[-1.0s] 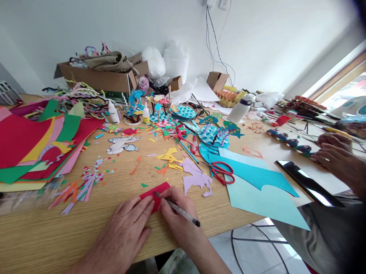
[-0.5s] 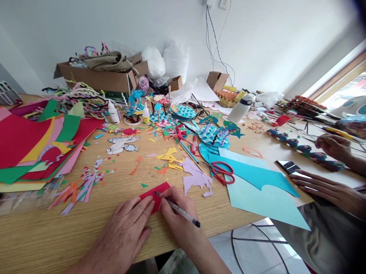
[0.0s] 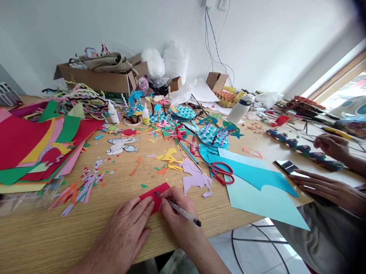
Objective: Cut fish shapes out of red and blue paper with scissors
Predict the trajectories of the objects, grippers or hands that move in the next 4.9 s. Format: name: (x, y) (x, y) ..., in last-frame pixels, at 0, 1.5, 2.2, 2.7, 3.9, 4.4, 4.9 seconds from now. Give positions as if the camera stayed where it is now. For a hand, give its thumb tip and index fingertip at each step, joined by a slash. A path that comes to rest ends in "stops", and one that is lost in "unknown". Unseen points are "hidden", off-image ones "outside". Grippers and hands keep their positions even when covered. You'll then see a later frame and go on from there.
clear pen with black cap: (179, 209) (180, 210) (200, 213) (203, 220) (186, 225) stops
left hand: (149, 224)/(155, 205) (148, 224)/(155, 205) (146, 220)/(156, 204) (143, 229)/(141, 236) (147, 224)/(156, 212) stops
right hand: (163, 200)/(160, 203) (165, 200)/(161, 204) (181, 196)/(180, 198) (183, 208)/(180, 211) (170, 215)/(165, 217) stops

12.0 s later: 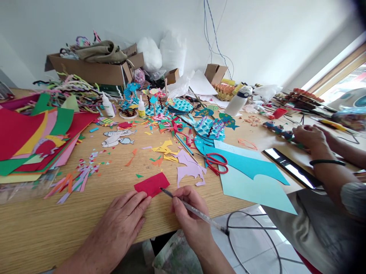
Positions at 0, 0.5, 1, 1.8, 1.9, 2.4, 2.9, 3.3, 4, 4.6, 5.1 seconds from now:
small red paper rectangle: (152, 185) (153, 190) (153, 190) (152, 190) (152, 189) (151, 189) (150, 175) (147, 164) (139, 155) (150, 144) (154, 124)
clear pen with black cap: (194, 211) (181, 210) (161, 189) (182, 156) (184, 153) (192, 141) stops
red-handled scissors: (211, 161) (211, 161) (211, 161) (211, 161) (211, 161) (211, 161) (211, 161) (211, 161) (210, 161) (197, 149) (185, 129)
left hand: (142, 213)/(151, 200) (123, 236)/(128, 248) unknown
right hand: (174, 198)/(173, 202) (186, 212)/(176, 195) (171, 197)/(166, 187) (191, 139)/(194, 138) (191, 140)/(193, 139) (164, 179)/(157, 175) (166, 175)/(161, 173) (154, 176)/(159, 173) (217, 163)/(212, 160) (181, 152)/(187, 153) (168, 131)/(178, 131)

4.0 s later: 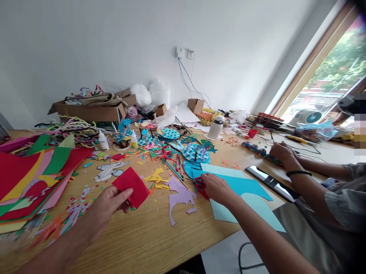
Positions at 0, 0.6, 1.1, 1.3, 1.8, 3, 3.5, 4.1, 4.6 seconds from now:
small red paper rectangle: (132, 187) (140, 176) (144, 159) (142, 153) (138, 156) (137, 160) (133, 158) (136, 162) (132, 158)
red-handled scissors: (200, 185) (180, 176) (170, 159) (164, 155) (158, 158) (156, 164) (151, 170) (155, 168) (151, 173)
left hand: (138, 190)/(134, 199) (145, 180)/(143, 189) (135, 158)/(144, 166) (137, 151)/(144, 156) (144, 155)/(144, 156) (142, 157)/(141, 156) (140, 153)/(138, 154) (143, 158)/(141, 155) (140, 153)/(137, 154)
right hand: (206, 186)/(201, 184) (167, 181)/(173, 181) (156, 163)/(164, 161) (151, 158)/(160, 156) (146, 162)/(154, 160) (142, 168)/(151, 167) (144, 165)/(146, 180) (147, 162)/(147, 175) (141, 169)/(144, 183)

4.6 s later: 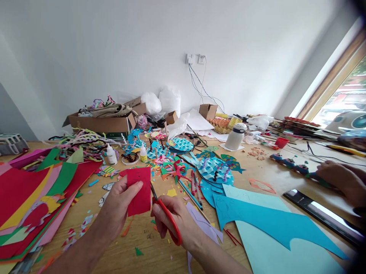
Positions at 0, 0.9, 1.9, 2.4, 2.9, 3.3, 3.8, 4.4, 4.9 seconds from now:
left hand: (149, 182)/(146, 181) (148, 180)/(146, 181) (148, 181)/(146, 180) (148, 182)/(145, 182) (148, 182)/(145, 181) (148, 181)/(145, 182) (150, 184)/(148, 187) stops

